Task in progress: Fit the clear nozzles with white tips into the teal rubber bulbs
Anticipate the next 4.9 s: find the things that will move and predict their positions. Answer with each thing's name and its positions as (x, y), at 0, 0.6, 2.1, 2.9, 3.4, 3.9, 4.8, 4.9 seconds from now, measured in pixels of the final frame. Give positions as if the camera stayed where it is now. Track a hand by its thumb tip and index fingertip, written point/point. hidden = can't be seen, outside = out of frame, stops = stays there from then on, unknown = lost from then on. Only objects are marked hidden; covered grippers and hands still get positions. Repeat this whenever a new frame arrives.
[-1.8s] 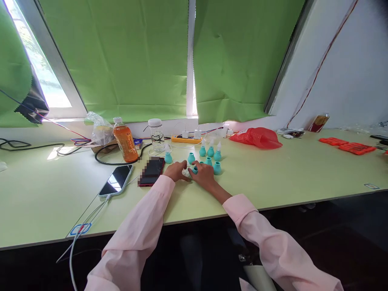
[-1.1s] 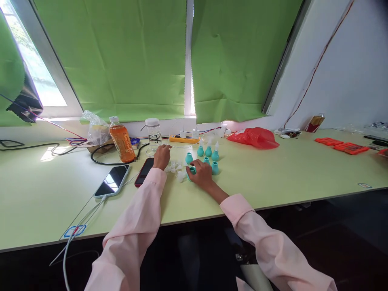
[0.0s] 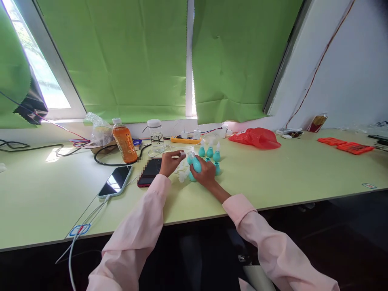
clear plastic nozzle: (193, 156) (192, 160) hidden (193, 161) (192, 160) (192, 158) (183, 160) (182, 160)
left hand: (186, 156)/(185, 154) (183, 158)/(188, 153) (191, 163)/(192, 164) (190, 160)/(192, 162) (193, 162)/(195, 159) (185, 161)/(186, 160) (189, 159)/(182, 170) (188, 158)/(181, 169)
right hand: (192, 164)/(195, 156) (199, 165)/(192, 157) (203, 163)/(194, 159) (201, 164)/(195, 158) (201, 164)/(194, 157) (199, 163)/(197, 156) (185, 172)/(187, 168) (184, 172)/(186, 168)

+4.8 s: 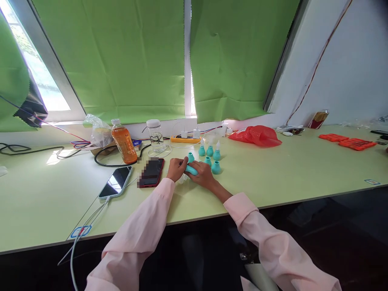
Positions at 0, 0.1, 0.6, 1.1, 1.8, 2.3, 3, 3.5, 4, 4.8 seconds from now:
teal rubber bulb: (192, 170) (191, 169) (194, 167) (219, 158) (224, 163) stops
teal rubber bulb: (217, 155) (217, 155) (217, 155) (217, 155) (217, 155) (216, 155) (209, 169) (199, 176) (200, 175) (201, 172)
clear plastic nozzle: (183, 159) (182, 160) (175, 161) (184, 179) (185, 171) hidden hidden hidden hidden hidden
clear plastic nozzle: (218, 146) (218, 146) (218, 146) (218, 146) (218, 146) (217, 146) (205, 161) (191, 168) stops
left hand: (188, 158)/(182, 169) (188, 158)/(181, 168) (183, 150)/(176, 165) (189, 191)/(188, 184) (187, 177)/(188, 171) (189, 180)/(187, 173) (178, 153)/(181, 160) (192, 160)/(184, 174) (188, 157)/(181, 168) (185, 160)/(189, 154)
right hand: (185, 171)/(187, 167) (184, 172)/(186, 167) (187, 169)/(188, 164) (213, 157)/(215, 150) (220, 160)/(221, 160) (217, 150)/(214, 150) (205, 166)/(201, 161) (197, 178)/(190, 174) (197, 177)/(189, 175) (198, 171)/(194, 165)

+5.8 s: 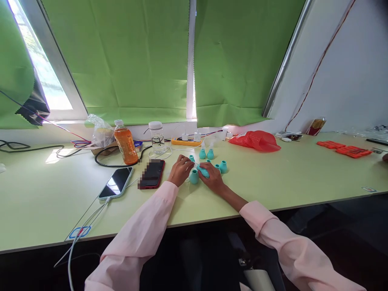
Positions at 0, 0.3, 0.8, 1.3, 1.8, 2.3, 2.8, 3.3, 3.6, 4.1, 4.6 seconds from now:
teal rubber bulb: (204, 172) (204, 175) (205, 172) (205, 172) (208, 168) (206, 170) (201, 178) (200, 180) (198, 180) (199, 178) (206, 161)
left hand: (194, 165)/(195, 165) (193, 167)/(192, 168) (194, 165)/(194, 166) (195, 167)/(200, 165) (191, 163)/(194, 161) (186, 170)/(189, 167) (193, 165)/(190, 175) (198, 171)/(194, 178) (194, 168)/(191, 180) (190, 162)/(187, 176) (190, 184)/(184, 184)
right hand: (200, 171)/(198, 167) (199, 175)/(197, 173) (200, 171)/(200, 167) (200, 171)/(200, 169) (203, 167)/(204, 165) (201, 171)/(202, 167) (196, 179)/(196, 176) (195, 179)/(196, 179) (193, 182)/(193, 178) (195, 180)/(194, 176) (202, 162)/(202, 155)

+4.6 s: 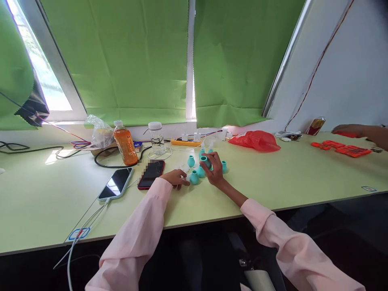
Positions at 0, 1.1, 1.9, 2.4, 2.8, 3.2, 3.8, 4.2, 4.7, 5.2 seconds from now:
teal rubber bulb: (206, 162) (199, 156) (183, 156) (182, 158) stops
teal rubber bulb: (202, 153) (202, 153) (202, 153) (202, 153) (202, 153) (202, 153) (202, 153) (200, 154) (197, 141) (180, 177)
teal rubber bulb: (210, 151) (210, 151) (210, 151) (210, 151) (210, 151) (208, 157) hidden hidden hidden (177, 164)
left hand: (190, 184)/(184, 185) (184, 181)/(186, 176) (181, 173)/(180, 167) stops
right hand: (202, 162)/(201, 155) (198, 155)/(199, 152) (182, 155)/(182, 151) unknown

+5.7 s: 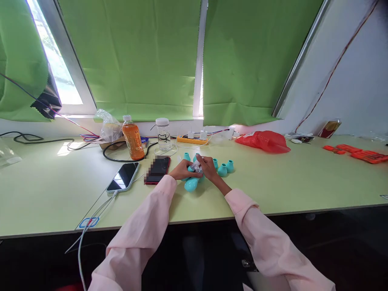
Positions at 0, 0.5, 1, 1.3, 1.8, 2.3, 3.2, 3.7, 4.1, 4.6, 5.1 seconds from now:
teal rubber bulb: (192, 184) (188, 188) (188, 165) (188, 165) (189, 166) (196, 162) (198, 162) (201, 161) (206, 162) stops
teal rubber bulb: (190, 169) (190, 171) (180, 162) (179, 162) (180, 162) (181, 163) (182, 162) (186, 164) (185, 165) (185, 166) (182, 167)
clear plastic nozzle: hidden (198, 175) (187, 155) (188, 155) (190, 155) (192, 155) (192, 156) (193, 158) (197, 159) (198, 158) (199, 156)
clear plastic nozzle: (196, 166) (195, 169) (179, 154) (178, 154) (179, 156) (179, 155) (180, 156) (182, 156) (184, 157) (186, 158) (180, 157)
left hand: (201, 177)/(195, 175) (199, 181)/(196, 178) (189, 153)/(186, 158) (188, 153)/(185, 158) (189, 155)/(186, 158) (190, 153)/(190, 157) (190, 155)/(189, 154) (188, 162)/(192, 158) (190, 166)/(194, 163) (195, 159)/(194, 162) (190, 155)/(190, 160)
right hand: (197, 155)/(201, 167) (199, 152)/(201, 165) (200, 147)/(204, 155) (191, 157)/(197, 159) (194, 155)/(194, 156) (195, 159)/(193, 154) (195, 159)/(194, 154) (196, 159)/(194, 155) (199, 160)/(197, 159) (202, 158)/(199, 159) (205, 155)/(200, 156)

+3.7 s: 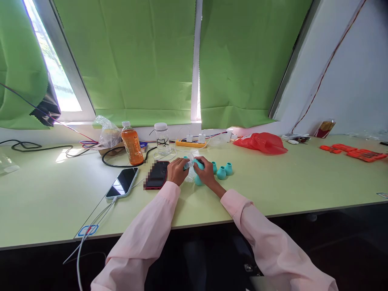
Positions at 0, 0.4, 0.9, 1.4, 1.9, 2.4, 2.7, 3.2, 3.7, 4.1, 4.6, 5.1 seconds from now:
teal rubber bulb: (199, 165) (205, 165) (206, 163) (206, 164) (203, 164) (200, 167) (200, 166) (208, 160) (217, 155) (219, 160) stops
clear plastic nozzle: (181, 161) (183, 161) (185, 162) (179, 161) (180, 162) (182, 162) (182, 162) (178, 161) hidden hidden hidden (191, 168)
left hand: (187, 166)/(191, 162) (190, 170)/(193, 167) (194, 163)/(193, 166) (189, 159)/(190, 164) (188, 171)/(187, 169) (193, 162)/(190, 168) (193, 162)/(190, 167) (189, 158)/(190, 163) (189, 173)/(189, 167) stops
right hand: (195, 163)/(193, 159) (198, 163)/(196, 162) (201, 161)/(198, 162) (203, 159)/(199, 160) (197, 164)/(195, 160) (191, 172)/(192, 165) (191, 171)/(191, 165) (204, 154)/(198, 154) (214, 153)/(214, 148) (218, 160)/(218, 157) (215, 153)/(214, 153) (190, 169)/(190, 166)

